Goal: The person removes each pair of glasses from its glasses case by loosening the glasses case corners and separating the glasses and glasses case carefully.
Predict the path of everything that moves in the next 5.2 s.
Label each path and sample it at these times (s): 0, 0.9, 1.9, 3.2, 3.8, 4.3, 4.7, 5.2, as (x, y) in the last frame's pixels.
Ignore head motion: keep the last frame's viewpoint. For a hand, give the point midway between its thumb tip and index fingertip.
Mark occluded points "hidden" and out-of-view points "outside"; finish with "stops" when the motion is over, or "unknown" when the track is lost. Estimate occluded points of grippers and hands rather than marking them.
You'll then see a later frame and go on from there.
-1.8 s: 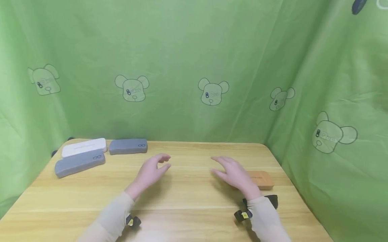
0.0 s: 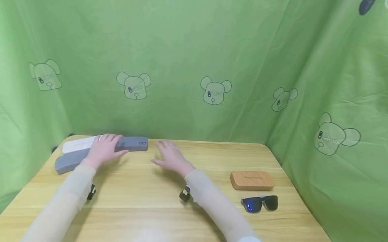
gray glasses case: (129, 144) (129, 144) (127, 144) (135, 139) (142, 139) (148, 140) (157, 142) (167, 149)
left hand: (136, 142) (132, 141) (133, 142) (141, 138) (146, 139) (152, 140) (160, 142) (168, 148)
right hand: (163, 150) (151, 146) (148, 143) (157, 138) (163, 139) (169, 139) (176, 142) (186, 148)

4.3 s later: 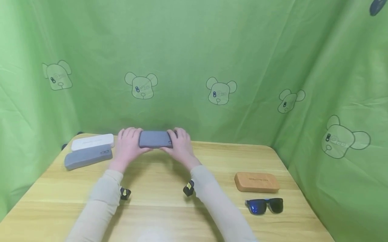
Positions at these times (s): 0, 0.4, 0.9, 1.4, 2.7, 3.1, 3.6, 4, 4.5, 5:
gray glasses case: (154, 139) (162, 142) (171, 148) (180, 154) (201, 168) (208, 172) (212, 176) (213, 178) (216, 180) (216, 180)
left hand: (157, 139) (165, 142) (173, 148) (182, 153) (202, 166) (207, 168) (209, 172) (211, 175) (213, 176) (213, 177)
right hand: (174, 139) (181, 142) (191, 148) (199, 154) (218, 167) (223, 170) (227, 175) (230, 177) stops

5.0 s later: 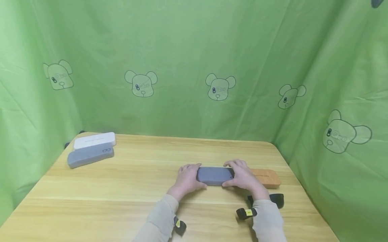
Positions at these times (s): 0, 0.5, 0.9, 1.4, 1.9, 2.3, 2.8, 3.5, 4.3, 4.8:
right hand: (232, 174) (227, 175) (227, 175) (227, 174) (228, 172) (229, 169) (230, 166) (235, 158) (239, 160) (231, 171)

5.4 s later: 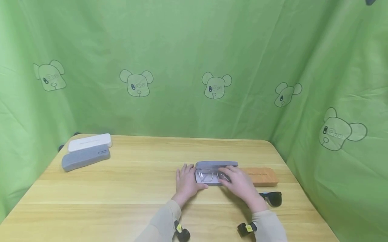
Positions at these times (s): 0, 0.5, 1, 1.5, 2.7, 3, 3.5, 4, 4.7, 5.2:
clear wire-frame glasses: (215, 177) (215, 177) (215, 176) (215, 177) (215, 176) (215, 175) (217, 175) (222, 176) (225, 188) (223, 192)
right hand: (227, 173) (226, 175) (226, 175) (227, 175) (227, 175) (227, 175) (230, 173) (235, 175) (237, 183) (234, 189)

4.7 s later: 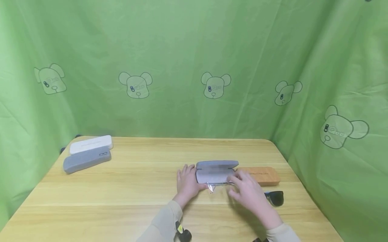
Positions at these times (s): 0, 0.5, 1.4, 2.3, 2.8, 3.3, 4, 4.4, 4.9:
clear wire-frame glasses: (226, 188) (224, 192) (223, 194) stops
right hand: (237, 183) (235, 189) (234, 192) (234, 193) (235, 187) (235, 174) (228, 159) (226, 157) (225, 156)

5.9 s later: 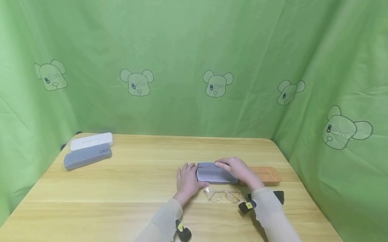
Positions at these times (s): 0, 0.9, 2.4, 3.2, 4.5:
right hand: (224, 162) (224, 166) (224, 171) (224, 172) (223, 166)

